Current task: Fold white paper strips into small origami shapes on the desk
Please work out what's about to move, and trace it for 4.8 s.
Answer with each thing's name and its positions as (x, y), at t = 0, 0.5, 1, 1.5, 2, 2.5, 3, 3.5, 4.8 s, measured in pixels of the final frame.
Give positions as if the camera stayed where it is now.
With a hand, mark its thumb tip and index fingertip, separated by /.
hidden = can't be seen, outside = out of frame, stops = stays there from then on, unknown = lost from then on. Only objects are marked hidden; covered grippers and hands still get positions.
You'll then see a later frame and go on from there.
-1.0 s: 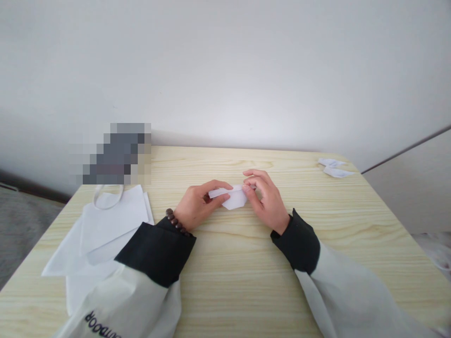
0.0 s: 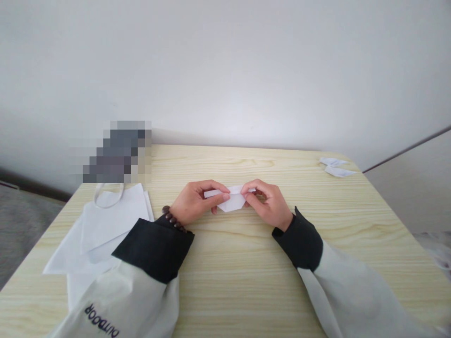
left hand: (230, 196)/(228, 196) (230, 197)/(228, 183) (232, 198)/(230, 198) (228, 198)/(232, 198) (225, 199)/(228, 200) (222, 206)/(234, 207) (225, 197)/(225, 207) (222, 197)/(223, 208) (224, 192)/(223, 201)
right hand: (245, 195)/(243, 196) (242, 197)/(242, 183) (238, 198)/(240, 203) (242, 196)/(243, 201) (239, 201)/(242, 205) (243, 200)/(248, 204) (245, 202)/(241, 205) (251, 203)/(236, 193) (247, 195)/(243, 195)

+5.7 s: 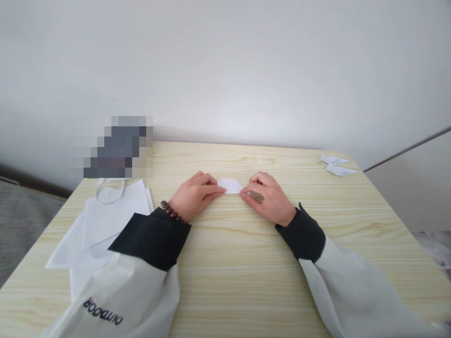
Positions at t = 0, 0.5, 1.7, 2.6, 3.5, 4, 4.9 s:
left hand: (223, 193)/(227, 192) (215, 187)/(220, 187) (220, 186)/(221, 185) (218, 186)/(220, 184) (217, 186)/(221, 184) (224, 190)/(229, 188) (227, 190)/(229, 193)
right hand: (244, 195)/(242, 195) (245, 191)/(240, 189) (244, 185)/(239, 183) (245, 185)/(238, 180) (260, 188)/(246, 196) (244, 192)/(238, 191) (237, 195)/(235, 194)

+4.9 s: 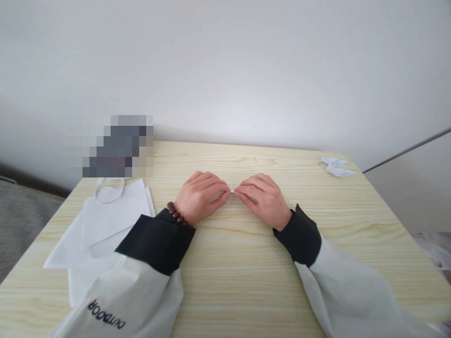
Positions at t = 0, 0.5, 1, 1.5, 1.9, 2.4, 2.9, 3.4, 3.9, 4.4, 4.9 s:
small folded white paper piece: (232, 192) (233, 186) (233, 188) (234, 187) (235, 182) (228, 190) (229, 192) (230, 190) (231, 189) (235, 188) (224, 189)
left hand: (228, 191)/(229, 193) (219, 183)/(221, 186) (223, 190)/(230, 185) (220, 182)/(221, 184) (221, 184)/(224, 185) (228, 195)/(230, 186) (228, 194)/(228, 184) (224, 187)/(224, 188) (223, 188)/(226, 188) (226, 190)/(233, 188) (229, 189)/(233, 186)
right hand: (238, 196)/(235, 194) (250, 186)/(247, 187) (244, 190)/(242, 190) (252, 187)/(247, 189) (256, 185)/(249, 185) (247, 192)/(238, 189) (246, 195)/(240, 188) (245, 195)/(243, 196) (244, 196)/(241, 195) (246, 191)/(244, 188) (247, 193)/(239, 191)

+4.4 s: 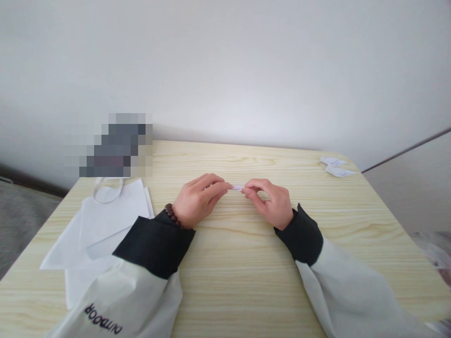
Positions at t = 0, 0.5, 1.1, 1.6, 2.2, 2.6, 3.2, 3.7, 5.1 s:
small folded white paper piece: (235, 188) (223, 190) (231, 192) (235, 184) (230, 183) (228, 182) (229, 183) (227, 189) (220, 195)
left hand: (226, 190)/(232, 189) (228, 190)/(232, 186) (229, 195)/(236, 194) (219, 190)/(233, 185) (215, 185)/(223, 177) (216, 186)/(216, 184) (217, 186)/(218, 183) (226, 192)/(225, 189) (235, 195)/(236, 199)
right hand: (246, 191)/(244, 188) (246, 193)/(239, 191) (241, 194)/(238, 192) (246, 188)/(240, 189) (248, 186)/(244, 178) (251, 185)/(243, 176) (250, 185)/(243, 185) (244, 192)/(238, 193) (242, 197)/(236, 197)

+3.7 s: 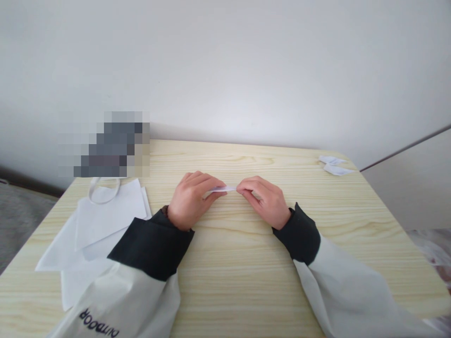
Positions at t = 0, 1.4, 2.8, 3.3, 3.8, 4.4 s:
small folded white paper piece: (226, 189) (219, 194) (219, 201) (220, 201) (237, 188) (237, 195)
left hand: (225, 191)/(224, 188) (234, 194)/(235, 198) (235, 201)/(233, 205) (235, 200)/(233, 204) (228, 194)/(228, 194) (228, 195)/(220, 196)
right hand: (243, 192)/(237, 192) (241, 196)/(235, 196) (238, 204)/(239, 209) (239, 204)/(240, 209) (244, 191)/(244, 189) (240, 198)/(239, 198)

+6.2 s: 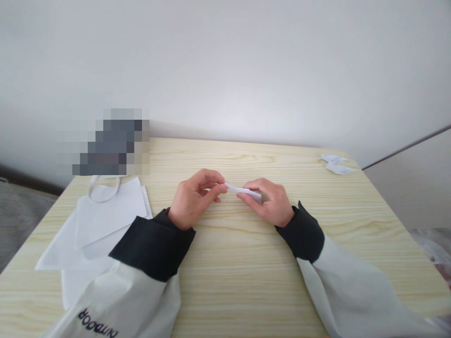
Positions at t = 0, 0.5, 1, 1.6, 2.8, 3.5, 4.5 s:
left hand: (229, 188)/(225, 186) (227, 190)/(228, 190) (225, 190)/(227, 193) (225, 190)/(227, 191) (225, 190)/(226, 195) (232, 191)/(227, 187) (234, 193)/(231, 179)
right hand: (242, 196)/(242, 194) (242, 195)/(241, 196) (242, 195)/(241, 196) (240, 196)/(242, 195) (240, 195)/(240, 191) (246, 187)/(246, 183) (241, 197)/(240, 183)

